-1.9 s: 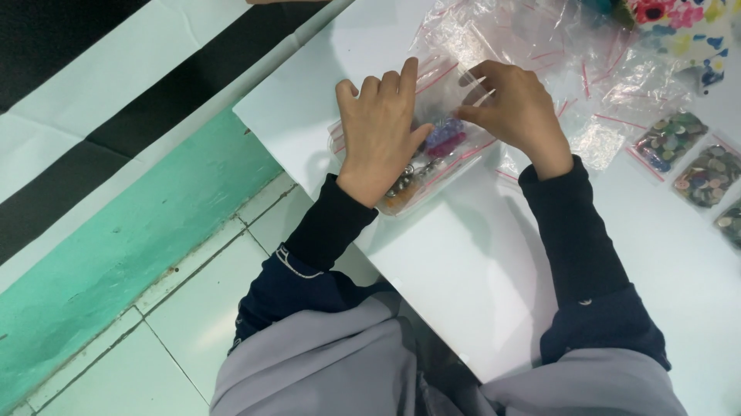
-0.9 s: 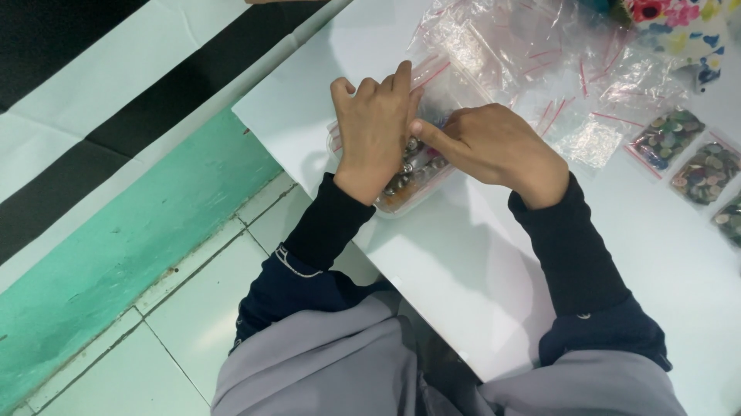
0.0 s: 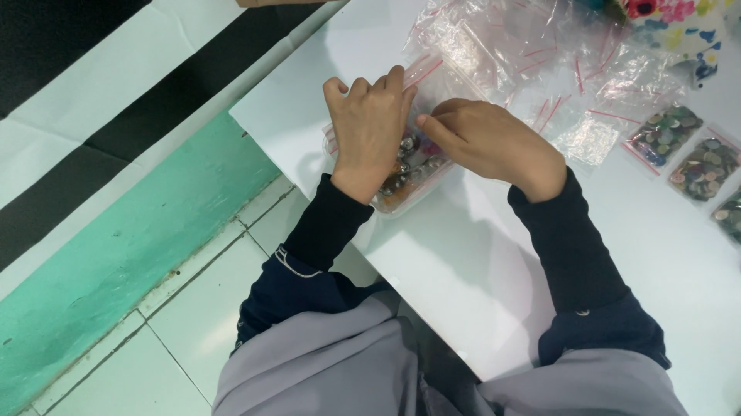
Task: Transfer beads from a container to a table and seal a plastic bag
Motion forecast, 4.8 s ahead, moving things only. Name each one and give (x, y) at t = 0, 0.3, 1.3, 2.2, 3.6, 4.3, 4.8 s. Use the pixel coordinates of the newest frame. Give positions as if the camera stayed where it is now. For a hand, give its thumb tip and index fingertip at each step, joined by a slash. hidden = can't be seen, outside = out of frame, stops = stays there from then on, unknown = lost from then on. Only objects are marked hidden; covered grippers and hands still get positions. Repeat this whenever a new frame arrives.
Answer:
small zip bag of purple beads: (430, 143) (434, 139) (449, 123) stops
left hand: (412, 86)/(395, 86) (411, 84)/(395, 86) (533, 183)/(554, 151) outside outside outside outside
right hand: (420, 120)/(449, 156) (425, 126)/(447, 150) (546, 176)/(543, 161) outside outside outside outside

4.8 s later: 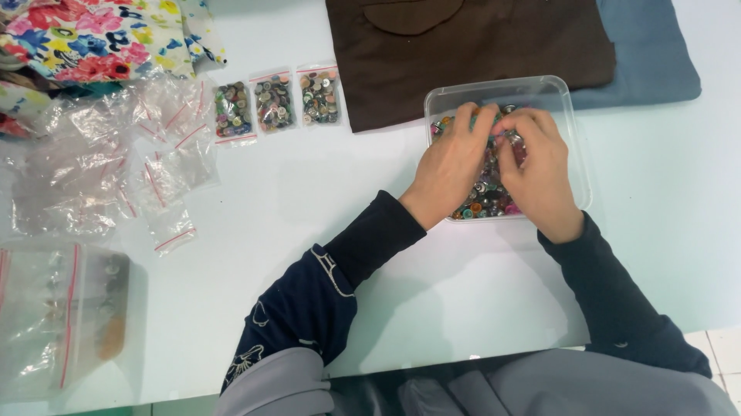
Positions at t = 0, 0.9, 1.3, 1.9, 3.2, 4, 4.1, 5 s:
teal bead: hidden hidden hidden (508, 141) (352, 191) (360, 186) (365, 183) (371, 180)
left hand: (472, 144)/(491, 110) (464, 157)/(467, 146) (464, 158)/(468, 152) (471, 151)/(479, 143) (329, 187)/(333, 175) (333, 183)/(330, 166) (331, 183)/(331, 169) (343, 188)/(343, 177)
right hand: (507, 140)/(495, 133) (491, 162)/(481, 138) (494, 168)/(489, 147) (514, 152)/(501, 141) (351, 196)/(349, 187) (359, 192)/(359, 182) (365, 190)/(361, 179) (373, 188)/(362, 170)

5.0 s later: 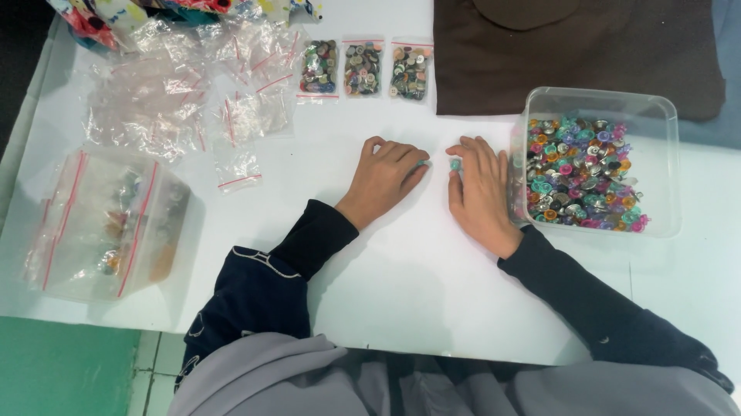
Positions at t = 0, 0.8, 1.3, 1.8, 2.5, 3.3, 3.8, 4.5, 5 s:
teal bead: (421, 164) (424, 164) (424, 164) (424, 164) (424, 164) (403, 165) (389, 165) (400, 164) (395, 161)
teal bead: hidden hidden hidden (557, 168) hidden hidden hidden hidden (368, 158)
left hand: (423, 167)/(425, 157) (555, 167)/(559, 162) (531, 171)/(529, 176) (559, 173)/(557, 165) (371, 124)/(375, 131) (367, 156)/(369, 147) (368, 159)/(369, 154) stops
right hand: (455, 173)/(450, 154) (589, 162)/(580, 167) (564, 157)/(562, 147) (571, 125)/(563, 120) (463, 198)/(454, 189) (379, 162)/(394, 155) (376, 169)/(394, 157) (398, 166)/(407, 161) (395, 168)/(405, 160)

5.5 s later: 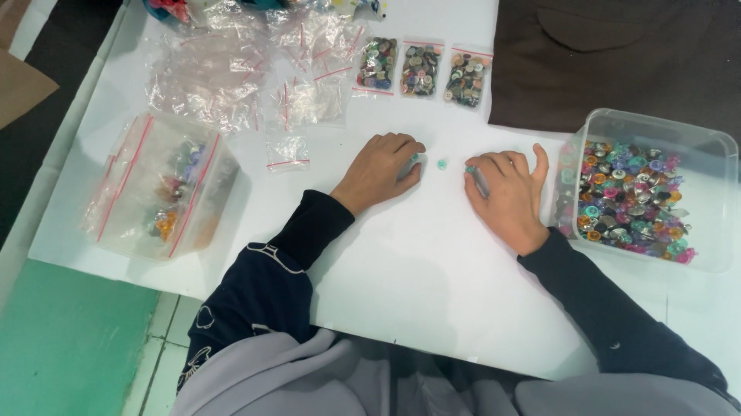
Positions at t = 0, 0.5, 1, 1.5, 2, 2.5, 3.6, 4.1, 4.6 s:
teal bead: (470, 169) (499, 175) stops
teal bead: (416, 158) (440, 164) stops
left hand: (419, 166)/(422, 150) (430, 170)/(435, 142) (604, 215)/(624, 198) (584, 192)/(592, 186) (583, 185)/(593, 184) (590, 182)/(598, 183) (585, 192)/(588, 194) (602, 209)/(611, 196) (598, 198)/(590, 200)
right hand: (466, 175)/(470, 165) (497, 215)/(494, 202) (593, 236)/(590, 221) (595, 217)/(597, 207) (607, 208)/(600, 200) (610, 209)/(605, 200) (607, 211)/(608, 200) (649, 191)/(633, 192) (628, 204)/(624, 197)

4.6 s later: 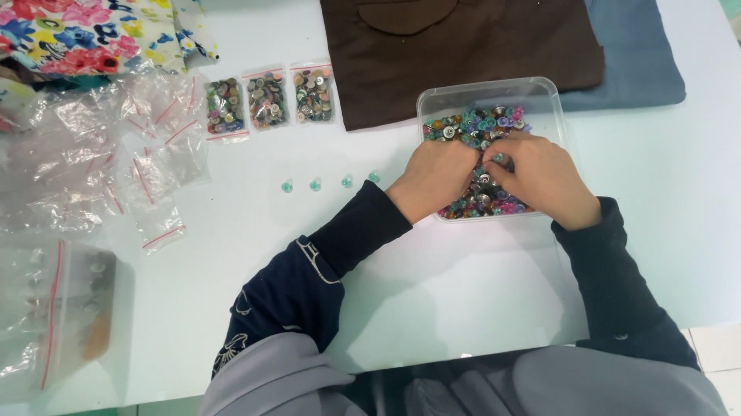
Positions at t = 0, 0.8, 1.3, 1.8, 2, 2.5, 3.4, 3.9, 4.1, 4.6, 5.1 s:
teal bead: (499, 158) (497, 155) (496, 152) (364, 231) (356, 196) (374, 186) hidden hidden (369, 182) hidden hidden
left hand: (464, 170)/(457, 173) (473, 168)/(467, 162) (420, 156)/(423, 139) (333, 213)/(333, 203) (339, 203)/(341, 194) (340, 200)/(339, 191) (362, 187)/(354, 174) (442, 157)/(453, 140) (450, 127)/(454, 129) (452, 146)/(453, 139) (461, 142)/(471, 107)
right hand: (491, 166)/(487, 160) (480, 162)/(483, 154) (479, 151)/(482, 146) (350, 241)/(348, 229) (345, 200)/(347, 192) (359, 190)/(360, 183) (363, 209)/(354, 178) (488, 119)/(467, 100) (480, 145)/(458, 112) (478, 142)/(470, 124) (490, 122)/(477, 134)

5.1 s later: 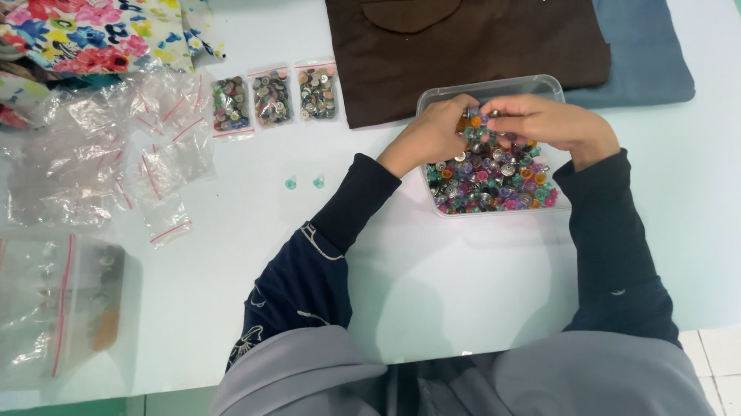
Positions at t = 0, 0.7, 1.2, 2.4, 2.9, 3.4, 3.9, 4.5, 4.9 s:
teal bead: hidden hidden hidden (344, 197) (308, 192) (314, 189) (317, 191) (315, 191) hidden
left hand: (464, 140)/(474, 105) (465, 147)/(485, 102) (447, 143)/(464, 131) (291, 193)/(289, 181) (289, 197)/(285, 186) (286, 200)/(288, 187) (292, 200)/(295, 190) (292, 203)/(294, 191) (328, 162)/(332, 148)
right hand: (493, 120)/(480, 133) (483, 125)/(469, 105) (479, 132)/(467, 131) (347, 207)/(339, 191) (309, 196)/(305, 189) (314, 193)/(311, 188) (319, 195)/(313, 190) (318, 197)/(310, 183) (355, 172)/(341, 152)

